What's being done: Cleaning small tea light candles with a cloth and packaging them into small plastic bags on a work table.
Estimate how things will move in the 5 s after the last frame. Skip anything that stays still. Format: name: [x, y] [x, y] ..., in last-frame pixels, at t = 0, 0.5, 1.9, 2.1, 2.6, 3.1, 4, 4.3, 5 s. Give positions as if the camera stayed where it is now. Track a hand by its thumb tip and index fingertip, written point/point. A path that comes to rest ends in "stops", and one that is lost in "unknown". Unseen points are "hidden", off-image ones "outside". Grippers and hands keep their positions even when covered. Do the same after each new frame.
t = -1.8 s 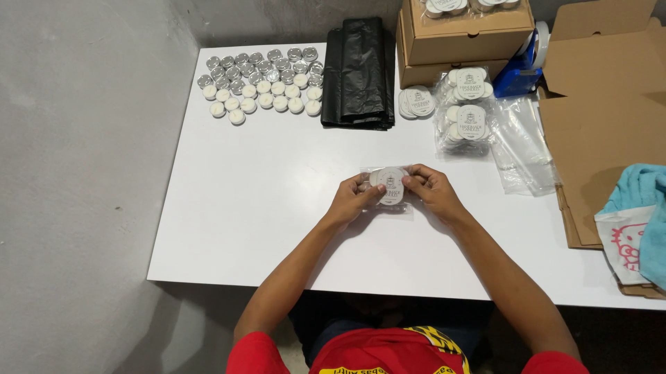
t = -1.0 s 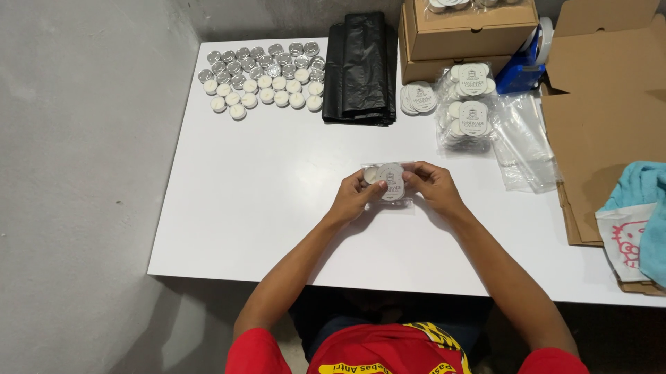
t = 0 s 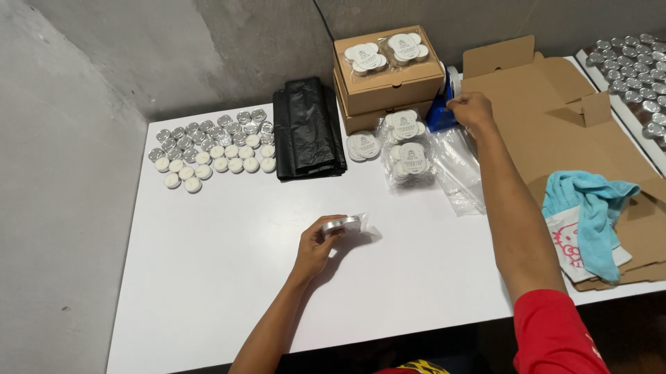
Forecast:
clear labeled bag of tea lights: [342, 224] [341, 224] [338, 223] [339, 224] [344, 225] [355, 234] [361, 240] [358, 239] [354, 245]
left hand: [343, 233]/[345, 222] [341, 234]/[342, 221] [340, 231]/[340, 220] [341, 231]/[340, 218] [346, 233]/[346, 220] [348, 240]/[357, 231] [359, 243]/[369, 242] [355, 253]/[366, 243] [351, 258]/[368, 243]
right hand: [449, 103]/[450, 102] [450, 102]/[457, 107] [453, 112]/[448, 117] [447, 114]/[443, 119] [464, 121]/[457, 125] [400, 203]/[368, 206] [375, 227]/[358, 234] [370, 236]/[357, 233] [368, 239]/[355, 224]

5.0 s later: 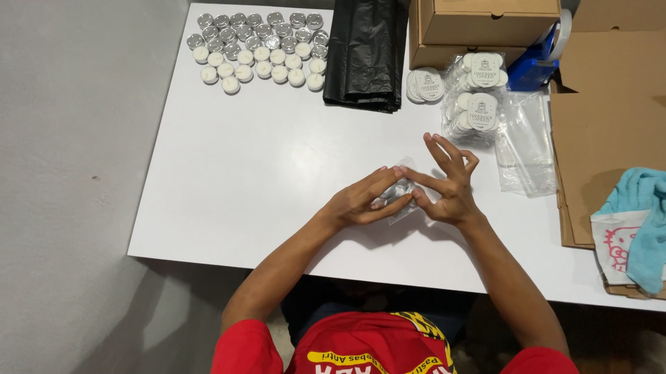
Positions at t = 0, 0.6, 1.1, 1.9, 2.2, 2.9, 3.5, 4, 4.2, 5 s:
clear labeled bag of tea lights: [399, 193] [406, 194] [396, 175] [501, 106] [487, 106] stops
blue Hello Kitty cloth: [634, 226] [634, 226] [634, 226] [634, 226] [634, 226] [634, 226] [634, 226] [632, 216] [631, 209] [445, 227]
left hand: [394, 206]/[416, 195] [400, 201]/[411, 194] [390, 173]/[388, 166] [373, 163]/[383, 162] [373, 162]/[382, 160] [374, 161]/[383, 160] [358, 154]/[369, 155] [342, 147]/[353, 153] [336, 147]/[346, 151] [323, 81]/[310, 76]
right hand: [412, 191]/[401, 172] [424, 213]/[407, 176] [405, 178]/[407, 168] [513, 110]/[532, 90] [501, 112]/[521, 92] [455, 131]/[469, 111] [528, 157]/[544, 146] outside outside [444, 191]/[442, 187]

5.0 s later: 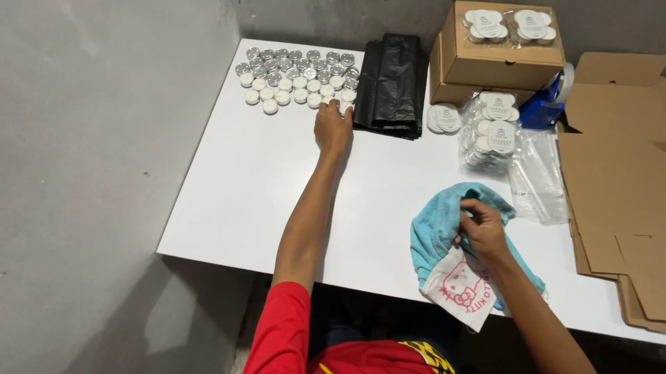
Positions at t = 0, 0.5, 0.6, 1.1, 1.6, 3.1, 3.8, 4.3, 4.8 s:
blue Hello Kitty cloth: [456, 249] [447, 239] [447, 237] [432, 229] stops
white tea light candle: [346, 108] [345, 116] [343, 124] [406, 178] [405, 182] [405, 186] [406, 185] [413, 188] [414, 190]
left hand: [349, 108]/[337, 104] [348, 123]/[337, 113] [347, 131]/[335, 120] [408, 189]/[404, 168] [406, 193]/[400, 173] [406, 196]/[403, 176] [406, 196]/[404, 176] [413, 199]/[413, 177] [417, 201]/[415, 180]
right hand: [456, 213]/[454, 210] [440, 197]/[445, 184] [440, 195]/[445, 182] [414, 186]/[413, 172] [410, 194]/[410, 186] [417, 195]/[415, 194] [414, 198]/[410, 189] [427, 197]/[422, 191] [424, 199]/[426, 193]

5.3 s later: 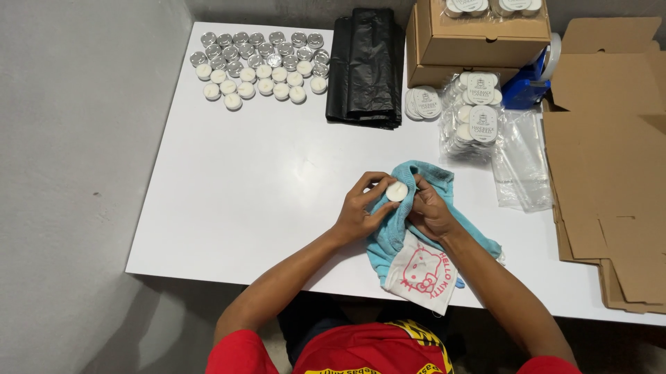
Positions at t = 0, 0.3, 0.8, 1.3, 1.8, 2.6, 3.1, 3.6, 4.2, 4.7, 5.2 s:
white tea light candle: [396, 191] [396, 191] [401, 185] [401, 192] [398, 190] [397, 190] [396, 188] [393, 185] [376, 148] [383, 146] [383, 146]
left hand: [400, 202]/[397, 178] [399, 203]/[397, 179] [396, 196]/[383, 165] [400, 202]/[402, 180] [395, 200]/[397, 178] [399, 200]/[397, 177] [399, 199]/[395, 173] [395, 195]/[391, 171] [376, 157]/[369, 143] [324, 117]/[309, 108] [305, 98]/[289, 97]
right hand: [409, 198]/[410, 189] [411, 196]/[410, 190] [414, 185]/[415, 181] [415, 190]/[412, 182] [410, 197]/[409, 188] [408, 190]/[403, 184] [405, 190]/[399, 182] [402, 191]/[399, 183] [419, 182]/[414, 170] stops

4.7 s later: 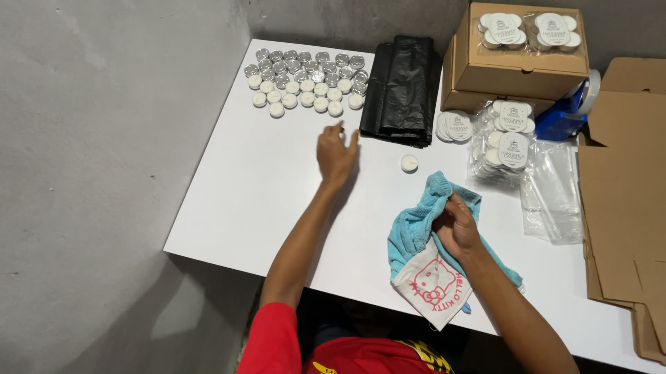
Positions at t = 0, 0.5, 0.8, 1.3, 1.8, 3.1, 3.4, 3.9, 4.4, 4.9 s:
white tea light candle: [335, 108] [336, 108] [367, 121] [432, 194] [424, 195] [423, 200] [419, 199] [418, 200] [386, 162] [396, 158]
left hand: [357, 132]/[343, 123] [341, 113]/[327, 111] [364, 134]/[353, 114] [427, 208]/[427, 186] [424, 207]/[422, 188] [423, 211]/[420, 190] [420, 209]/[417, 189] [420, 211]/[415, 191] [388, 172]/[377, 159] [398, 170]/[384, 146]
right hand: [443, 203]/[439, 189] [442, 204]/[438, 191] [437, 202]/[435, 187] [434, 205]/[431, 190] [431, 207]/[432, 203] [431, 206]/[425, 200] [427, 207]/[423, 200] [427, 209]/[427, 202] [436, 202]/[437, 196] [437, 202]/[437, 195]

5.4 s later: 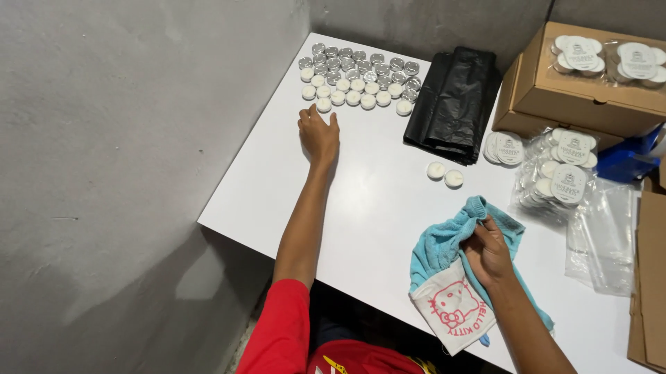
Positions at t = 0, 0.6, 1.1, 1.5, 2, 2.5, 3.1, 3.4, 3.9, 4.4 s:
white tea light candle: [324, 105] [396, 148] [468, 220] [465, 222] [464, 220] [468, 226] [466, 229] [465, 230] [460, 222] [457, 221]
left hand: [331, 117]/[316, 109] [400, 160]/[391, 143] [467, 232]/[468, 211] [465, 231]/[465, 211] [466, 230]/[466, 207] [467, 236]/[470, 213] [466, 240]/[466, 218] [465, 240]/[467, 218] [460, 232]/[460, 209] [457, 231]/[457, 209]
right hand: [475, 224]/[476, 217] [470, 227]/[471, 219] [471, 222]/[466, 208] [470, 222]/[465, 210] [466, 227]/[466, 219] [477, 225]/[467, 211] [473, 233]/[466, 219] [474, 227]/[466, 217] [463, 236]/[462, 218] [464, 230]/[464, 222]

